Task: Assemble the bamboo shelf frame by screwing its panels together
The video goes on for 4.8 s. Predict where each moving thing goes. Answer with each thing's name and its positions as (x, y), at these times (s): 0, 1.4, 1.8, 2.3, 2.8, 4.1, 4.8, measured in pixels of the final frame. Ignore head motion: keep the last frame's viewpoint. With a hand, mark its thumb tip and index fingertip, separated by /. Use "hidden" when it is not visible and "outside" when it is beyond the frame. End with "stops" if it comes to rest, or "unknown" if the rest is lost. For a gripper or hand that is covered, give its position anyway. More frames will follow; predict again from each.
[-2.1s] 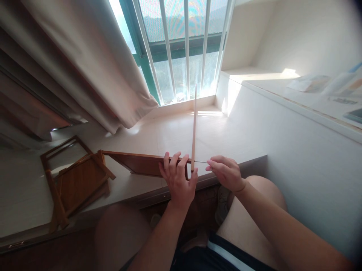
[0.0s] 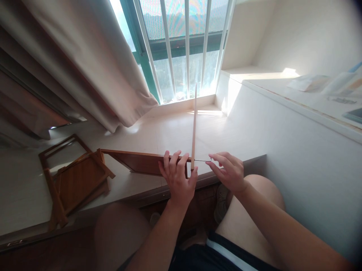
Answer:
right hand: (210, 163)/(209, 158) (206, 159)/(210, 169) (208, 158)/(209, 167) (212, 166)/(204, 164) (208, 168)/(201, 161) (207, 160)/(217, 171) (206, 160)/(217, 172)

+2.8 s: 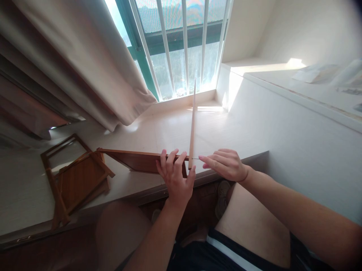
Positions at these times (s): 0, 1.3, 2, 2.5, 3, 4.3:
small metal hex key: (197, 159) (200, 159) (200, 159) (200, 159) (199, 158) (189, 143)
left hand: (192, 166)/(186, 155) (192, 166)/(185, 155) (192, 166)/(186, 154) (192, 168)/(184, 154) (184, 159)/(188, 155) (185, 160)/(186, 158)
right hand: (207, 167)/(199, 160) (205, 158)/(216, 170) (204, 159)/(215, 171) (204, 162)/(217, 169) (203, 158)/(215, 172) (198, 145)/(193, 153)

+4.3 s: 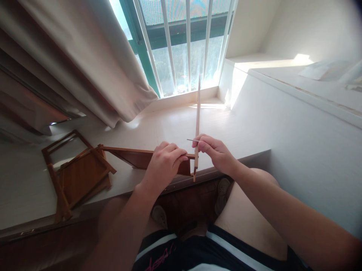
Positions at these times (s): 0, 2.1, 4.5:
bamboo shelf panel: (145, 160) (205, 167) (230, 129)
bamboo ladder-shaped side frame: (198, 124) (234, 115) (198, 108)
bamboo ladder-shaped side frame: (76, 171) (76, 171) outside
left hand: (187, 157)/(188, 155) (173, 170)/(172, 168) outside

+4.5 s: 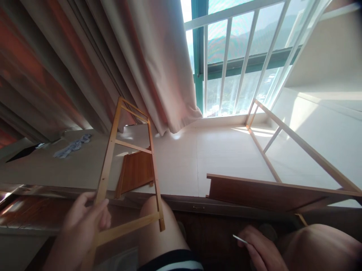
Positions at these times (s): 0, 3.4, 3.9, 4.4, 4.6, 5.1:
bamboo ladder-shaped side frame: (130, 166) (208, 184) (211, 157) (208, 153) (206, 152) (205, 150)
small metal hex key: hidden (242, 221) (268, 185) (267, 181) (265, 190) (268, 189)
left hand: (111, 197)/(104, 199) (233, 218)/(231, 217) (284, 205)/(273, 182) (270, 186)/(284, 167) (270, 182)/(283, 166) (280, 181)/(291, 169)

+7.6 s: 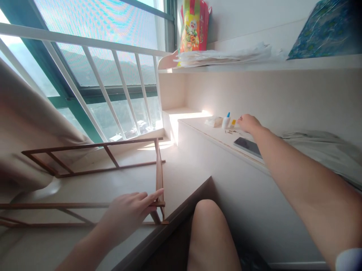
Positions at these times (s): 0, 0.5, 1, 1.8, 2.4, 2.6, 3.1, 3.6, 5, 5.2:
bamboo ladder-shaped side frame: (74, 215) (63, 230) (65, 234) (67, 245) (56, 262) (55, 260) (55, 259) (57, 248) (64, 243) (59, 247)
small metal screw: (238, 123) (231, 158) (177, 223) (172, 233) (173, 229) (171, 230) hidden hidden hidden hidden
left hand: (153, 207)/(163, 192) (156, 207)/(164, 191) (157, 208)/(163, 192) (160, 210)/(161, 186) (154, 224)/(158, 200) (155, 222)/(158, 199) (154, 223)/(157, 201) (154, 215)/(157, 196) (157, 210)/(161, 192) (157, 211)/(160, 192)
right hand: (236, 122)/(238, 123) (231, 159)/(229, 161) (181, 223)/(179, 225) (169, 236)/(172, 236) (176, 229)/(176, 219) (177, 226)/(178, 224) (181, 213)/(181, 206) (181, 179)/(179, 179) (189, 188)/(187, 180) (187, 204)/(183, 200)

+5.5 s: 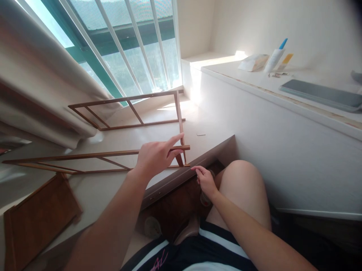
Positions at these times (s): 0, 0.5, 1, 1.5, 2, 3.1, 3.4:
bamboo ladder-shaped side frame: (107, 161) (102, 165) (104, 168) (106, 170) (109, 170) (119, 161) (120, 158)
left hand: (180, 150)/(182, 135) (178, 149)/(172, 150) (181, 151)/(172, 153) (184, 154)/(175, 156) (182, 155)/(176, 156) (185, 150)/(185, 136) (184, 148)/(185, 136)
right hand: (195, 170)/(191, 171) (198, 177)/(195, 167) (191, 177)/(195, 163) (188, 176)/(189, 169) (186, 173)/(187, 172) (187, 170)/(187, 161) (186, 169)/(186, 159)

